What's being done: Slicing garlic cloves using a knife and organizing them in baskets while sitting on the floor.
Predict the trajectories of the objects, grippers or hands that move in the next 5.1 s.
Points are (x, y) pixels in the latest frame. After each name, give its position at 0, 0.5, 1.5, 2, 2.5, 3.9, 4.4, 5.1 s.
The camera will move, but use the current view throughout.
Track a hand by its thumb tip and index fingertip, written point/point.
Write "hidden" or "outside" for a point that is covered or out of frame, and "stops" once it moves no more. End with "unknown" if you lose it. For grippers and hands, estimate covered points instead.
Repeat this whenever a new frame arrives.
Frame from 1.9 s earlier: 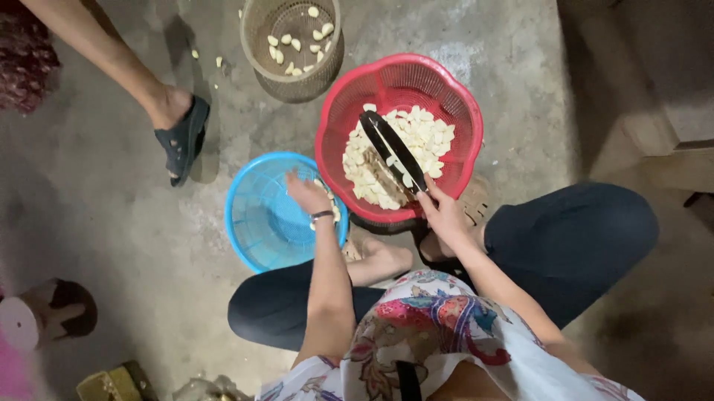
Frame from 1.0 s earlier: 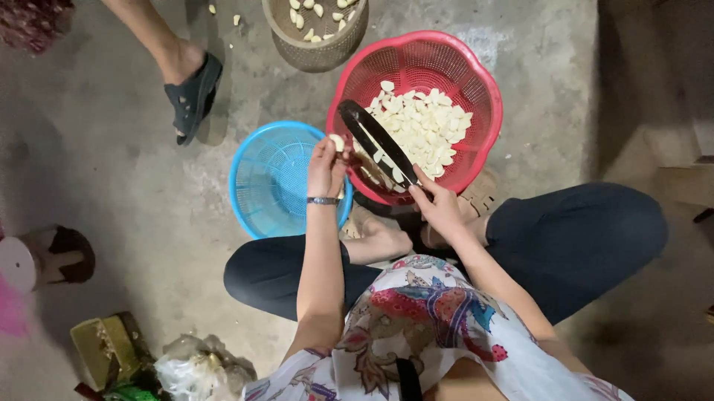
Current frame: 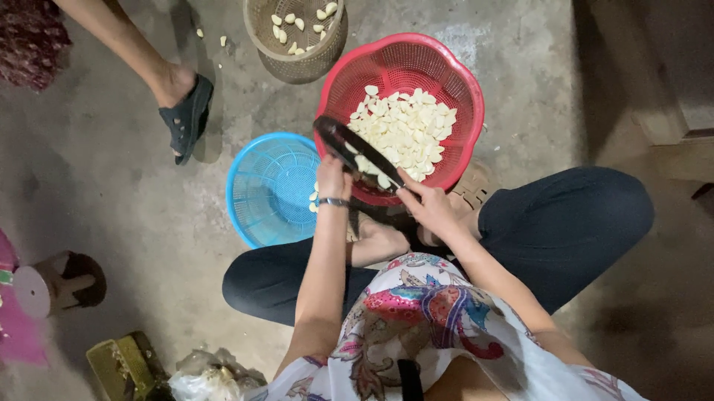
black slotted slicing knife: (360, 154) (363, 153) (368, 154) (366, 156) (365, 156) (387, 148) (379, 147) (370, 147)
left hand: (341, 158)/(339, 152) (341, 157)/(342, 152) (349, 145)/(344, 137) (347, 149)/(340, 144) (351, 147)/(335, 138) (336, 182)/(336, 179) (316, 161)/(312, 159) (348, 136)/(354, 138)
right hand: (400, 195)/(399, 172) (401, 194)/(399, 175) (404, 192)/(403, 172) (405, 193)/(404, 171) (405, 193)/(404, 170) (411, 191)/(416, 167) (410, 191)/(412, 168) (406, 188)/(405, 165)

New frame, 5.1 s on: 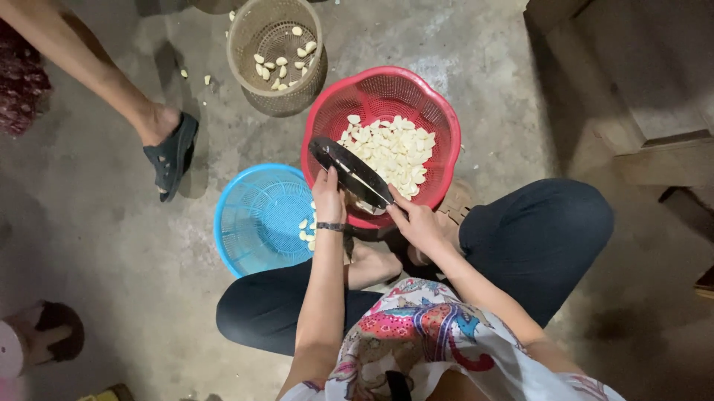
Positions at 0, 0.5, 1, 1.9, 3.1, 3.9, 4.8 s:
black slotted slicing knife: (353, 174) (353, 174) (352, 178) (374, 167) (346, 182) stops
left hand: (331, 165)/(337, 166) (335, 172)/(332, 169) (336, 169)/(326, 168) (324, 209)/(323, 208) (333, 181)/(329, 173) (333, 170)/(324, 166) (331, 169)/(319, 165)
right hand: (389, 210)/(387, 189) (393, 212)/(391, 189) (391, 214)/(390, 191) (401, 209)/(405, 190) (386, 216)/(382, 195) stops

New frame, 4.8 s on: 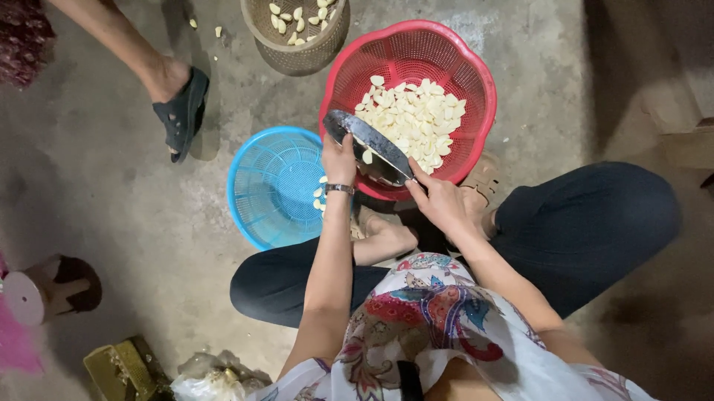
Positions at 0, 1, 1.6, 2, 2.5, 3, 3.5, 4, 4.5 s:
black slotted slicing knife: (370, 148) (374, 146) (408, 117) (397, 126) (401, 120) (363, 149) (382, 133) (372, 141) (369, 150)
left hand: (350, 136)/(337, 130) (357, 132)/(336, 130) (319, 165)/(309, 152) (336, 175)/(336, 173) (379, 165)/(383, 156) (347, 147)/(345, 144) (376, 158)/(374, 151) (355, 139)/(351, 133) (345, 133)/(340, 124)
right hand: (411, 187)/(409, 162) (414, 187)/(412, 162) (427, 171)/(441, 143) (422, 178)/(431, 150) (426, 175)/(436, 145) (403, 190)/(402, 166) (414, 178)/(415, 156) (409, 185)/(409, 162) (408, 190)/(408, 165)

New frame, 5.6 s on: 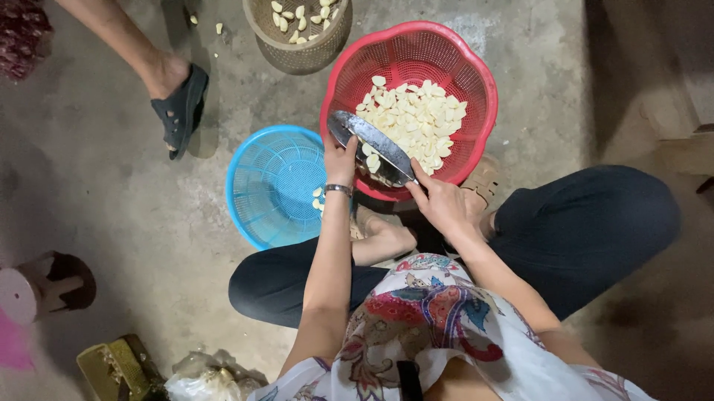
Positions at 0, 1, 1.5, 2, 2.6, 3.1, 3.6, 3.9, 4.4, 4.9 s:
black slotted slicing knife: (373, 148) (412, 115) (394, 124) (385, 133) (355, 155) (371, 140) (369, 143) (367, 142) (364, 148) (366, 149)
left hand: (347, 135)/(324, 126) (328, 193)/(326, 192) (334, 187)/(336, 194) (325, 175)/(317, 172) (342, 155)/(340, 150) (357, 155)/(353, 148) (336, 132)/(349, 138) (353, 135)/(341, 128) (343, 132)/(323, 127) (343, 133)/(330, 124)
right hand: (411, 187)/(412, 162) (427, 169)/(441, 143) (418, 178)/(429, 150) (411, 182)/(417, 157) (398, 195)/(396, 173) (406, 184)/(405, 162) stops

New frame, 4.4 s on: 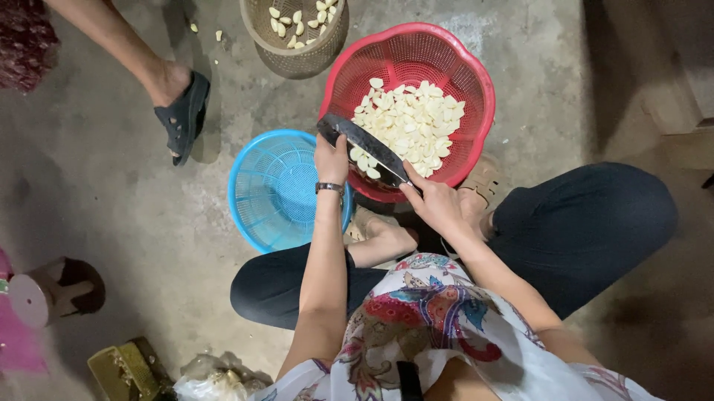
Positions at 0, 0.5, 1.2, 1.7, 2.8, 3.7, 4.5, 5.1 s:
black slotted slicing knife: (365, 150) (367, 151) (374, 144) (388, 133) (354, 162) (370, 147) (365, 152) (365, 154)
left hand: (344, 135)/(325, 129) (345, 135)/(331, 127) (351, 127)/(331, 127) (394, 159)/(385, 155) (337, 155)/(334, 148) (357, 159)/(355, 153) (343, 145)/(330, 137) (340, 139)/(331, 136)
right hand: (406, 189)/(405, 168) (407, 190)/(406, 166) (411, 187)/(413, 160) (419, 180)/(423, 154) (396, 198)/(394, 177) (406, 190)/(404, 168) stops

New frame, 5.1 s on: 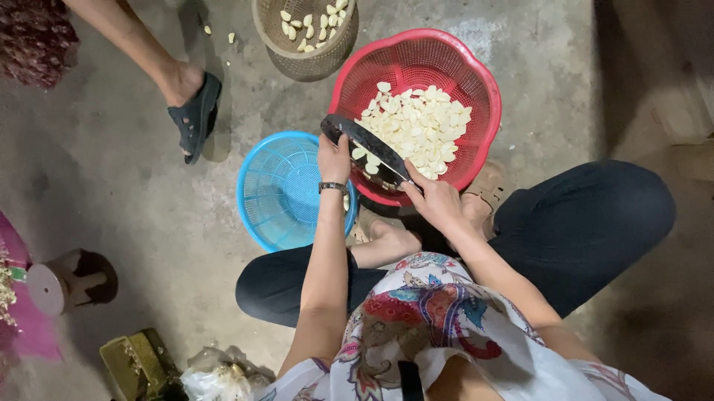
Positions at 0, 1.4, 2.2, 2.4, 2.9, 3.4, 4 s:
black slotted slicing knife: (367, 149) (389, 129) (385, 141) (384, 138) (355, 162) stops
left hand: (343, 136)/(335, 133) (376, 162)/(369, 156) (346, 200)/(343, 194) (342, 197)/(335, 190) (334, 158)/(332, 151) (341, 160)/(337, 155) (345, 160)/(342, 151)
right hand: (406, 188)/(405, 165) (419, 176)/(425, 149) (412, 189)/(419, 160) (411, 187)/(418, 159) (396, 197)/(391, 180) stops

